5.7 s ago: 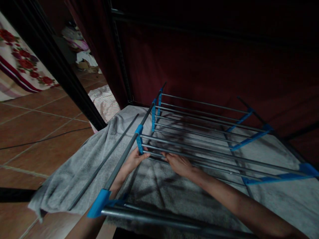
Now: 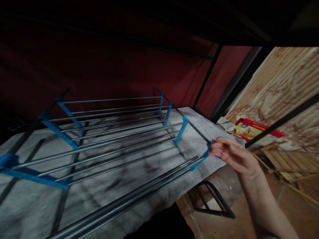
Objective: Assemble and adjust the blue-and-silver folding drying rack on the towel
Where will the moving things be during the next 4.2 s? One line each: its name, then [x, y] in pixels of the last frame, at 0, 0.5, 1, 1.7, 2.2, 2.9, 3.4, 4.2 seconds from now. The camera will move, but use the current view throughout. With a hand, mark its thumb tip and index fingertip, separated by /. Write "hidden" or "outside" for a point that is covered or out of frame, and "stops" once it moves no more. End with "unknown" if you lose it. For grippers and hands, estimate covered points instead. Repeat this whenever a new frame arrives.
blue-and-silver drying rack: [122, 141] [122, 141] [121, 143] [125, 145] [127, 144] stops
right hand: [221, 145]/[213, 140] [189, 147]/[188, 145] [178, 149]/[175, 142] [175, 148]/[174, 142] unknown

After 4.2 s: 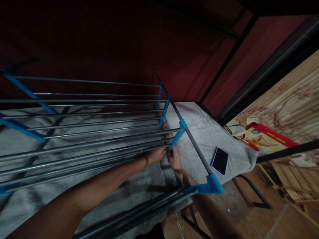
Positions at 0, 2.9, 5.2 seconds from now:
blue-and-silver drying rack: [110, 141] [80, 159] [116, 144]
right hand: [167, 151]/[167, 143] [128, 198]/[128, 189] [75, 182]/[72, 177]

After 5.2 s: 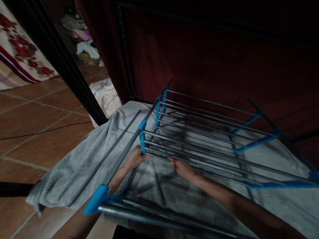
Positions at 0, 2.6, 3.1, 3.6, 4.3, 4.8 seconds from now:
blue-and-silver drying rack: [200, 150] hidden [215, 152] [221, 157] [226, 163] [231, 166]

